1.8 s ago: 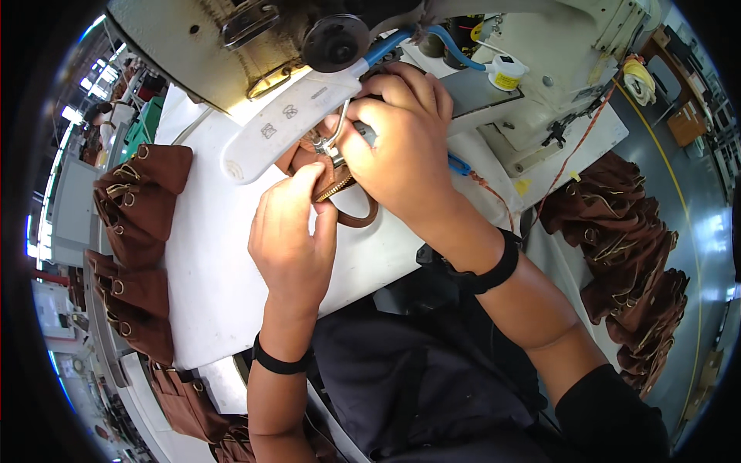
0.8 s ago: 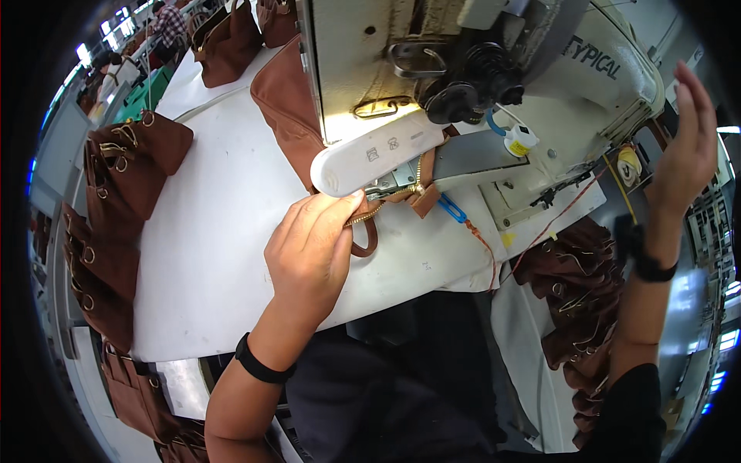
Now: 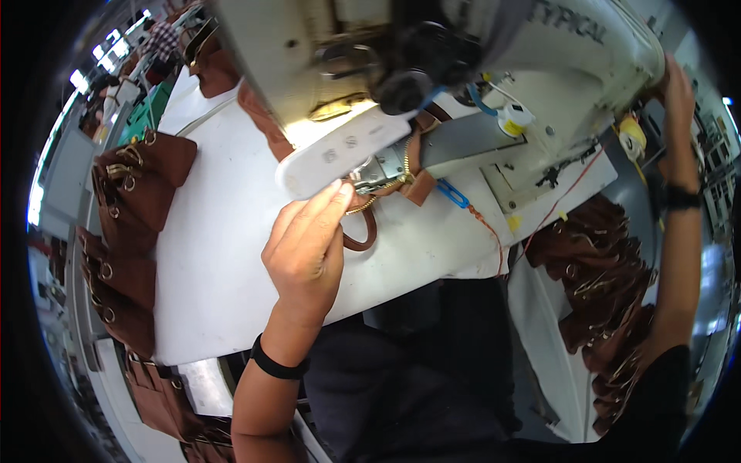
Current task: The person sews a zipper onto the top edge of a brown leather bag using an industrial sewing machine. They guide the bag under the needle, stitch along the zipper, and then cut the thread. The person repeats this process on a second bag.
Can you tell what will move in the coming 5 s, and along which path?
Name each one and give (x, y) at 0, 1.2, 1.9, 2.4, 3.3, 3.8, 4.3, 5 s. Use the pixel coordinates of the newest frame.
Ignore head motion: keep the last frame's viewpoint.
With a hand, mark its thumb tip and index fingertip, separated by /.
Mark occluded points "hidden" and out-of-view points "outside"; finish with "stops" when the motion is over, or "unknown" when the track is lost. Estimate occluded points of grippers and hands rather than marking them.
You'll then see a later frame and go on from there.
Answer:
brown leather zipper bag: (289, 145) (330, 175) (328, 173) (327, 178) (347, 192) (345, 190) (348, 187) (310, 146)
sewing machine handwheel: (660, 72) (657, 89) (655, 88) hidden hidden hidden hidden (689, 77)
right hand: (670, 68)/(656, 64) (670, 67)/(657, 69) (658, 70)/(648, 68) (555, 215)/(525, 212) (363, 194)/(350, 214) (362, 187)/(351, 212) (362, 187)/(349, 206) (364, 187)/(352, 203)

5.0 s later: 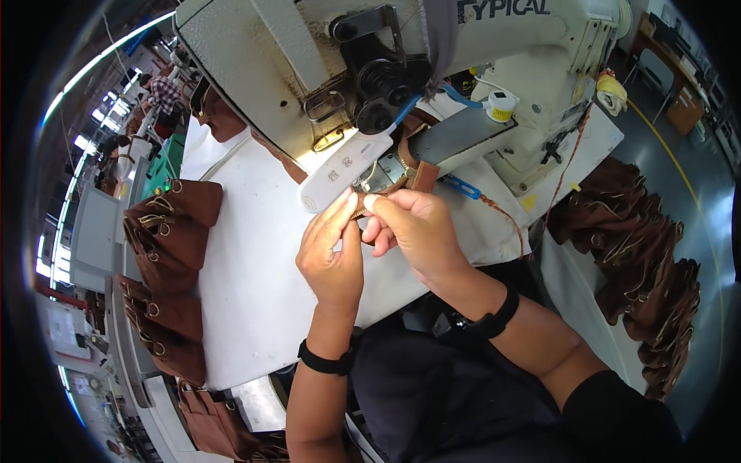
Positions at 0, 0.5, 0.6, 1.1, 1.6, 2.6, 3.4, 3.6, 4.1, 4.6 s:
brown leather zipper bag: (318, 174) (299, 163) (302, 153) (291, 148) (287, 150) (245, 228) (258, 259) (261, 262) stops
blue thread snips: (461, 186) (461, 186) (461, 186) (461, 186) (461, 186) (461, 186) (461, 186) (447, 176) (455, 179) (365, 249)
sewing machine handwheel: (623, 17) (623, 17) (623, 17) (626, 1) (622, 1) (609, 10) (618, 11) stops
left hand: (347, 219)/(353, 197) (354, 220)/(349, 197) (351, 220)/(350, 189) (347, 207)/(352, 164) (333, 198)/(344, 179) (279, 255)/(284, 217) (303, 296)/(309, 267) stops
right hand: (373, 199)/(366, 216) (387, 211)/(385, 225) (497, 175)/(478, 177) outside outside (623, 11)/(608, 15) (479, 217)/(474, 205) (455, 191)/(447, 175) (466, 183)/(456, 171) (344, 255)/(357, 262)

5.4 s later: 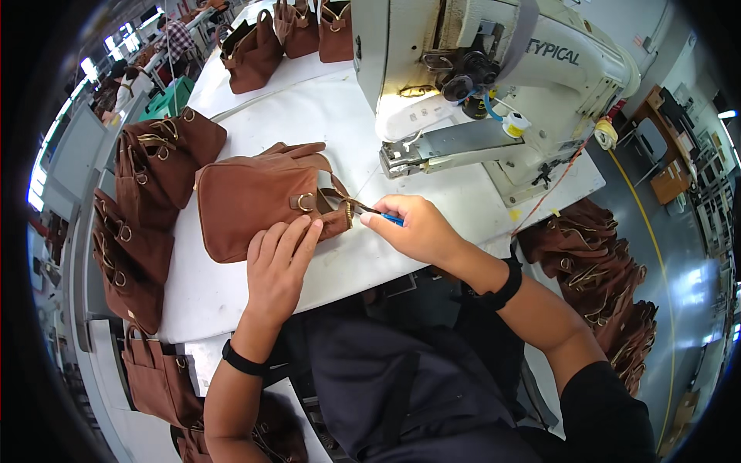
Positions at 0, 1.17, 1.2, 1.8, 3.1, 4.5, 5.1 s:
brown leather zipper bag: (266, 204) (215, 219) (213, 222) (197, 241) (196, 245) (221, 206) (279, 94)
blue thread snips: (384, 215) (447, 203) (445, 203) (453, 202) (457, 201) (454, 208) (456, 210)
left hand: (302, 251)/(314, 221) (168, 280)/(139, 264) (169, 289)/(141, 274) (206, 331)/(183, 315) (181, 326)/(172, 325) (207, 280)/(197, 252) (259, 116)/(257, 110)
right hand: (364, 217)/(372, 223) (430, 201)/(434, 197) (430, 202)/(434, 198) (438, 203)/(441, 200) (444, 201)/(444, 199) (438, 207)/(441, 203) (441, 212)/(444, 206)

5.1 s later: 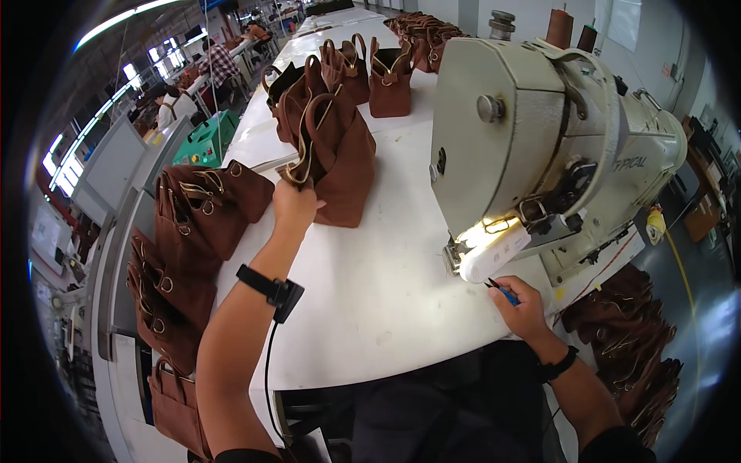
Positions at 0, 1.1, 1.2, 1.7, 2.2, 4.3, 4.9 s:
brown leather zipper bag: (333, 160) (342, 96) stops
blue thread snips: (506, 293) (514, 302) (505, 296) (500, 288) (513, 260) (514, 264) (512, 257)
left hand: (310, 178)/(309, 170) (375, 198)/(352, 159) (363, 235)/(341, 187) (321, 368)/(302, 291) (304, 371)/(276, 325) (369, 402)/(381, 396) (358, 385)/(359, 366)
right hand: (491, 293)/(494, 285) (498, 306)/(504, 302) (497, 302)/(500, 294) (487, 289)/(491, 283) (513, 261)/(511, 246) (513, 266)/(513, 255) (519, 266)/(520, 250)

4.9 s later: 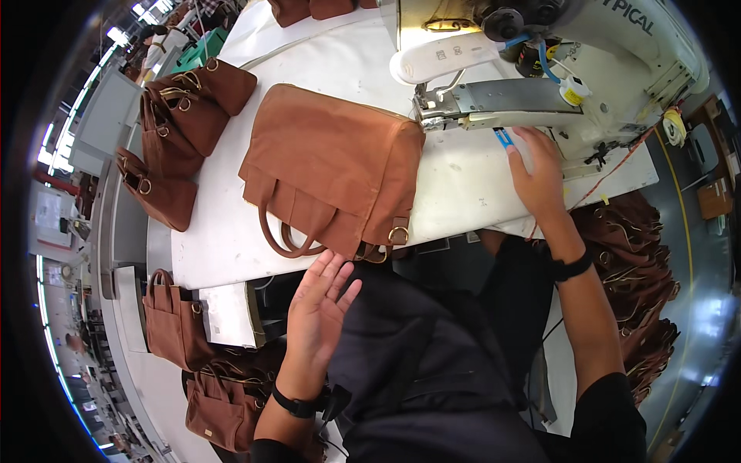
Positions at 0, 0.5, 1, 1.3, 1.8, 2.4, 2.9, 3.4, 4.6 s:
brown leather zipper bag: (333, 171) (333, 159) (334, 160) (333, 158) (329, 155) (316, 140) (279, 125) (322, 106) (334, 93)
left hand: (323, 269)/(331, 250) (336, 202)/(363, 207) (378, 193)/(395, 183) (368, 169)/(394, 161) (342, 168)/(369, 153) (317, 131)/(340, 116) (306, 65)/(326, 69) (352, 52)/(374, 40) (355, 64)/(401, 49)
right hand: (514, 150)/(515, 133) (401, 267)/(381, 257) (423, 201)/(405, 206) (420, 230)/(403, 217) (437, 197)/(410, 198) (398, 188)/(405, 146) (368, 167)/(377, 134) (451, 103)/(449, 78) (438, 81)/(432, 74)

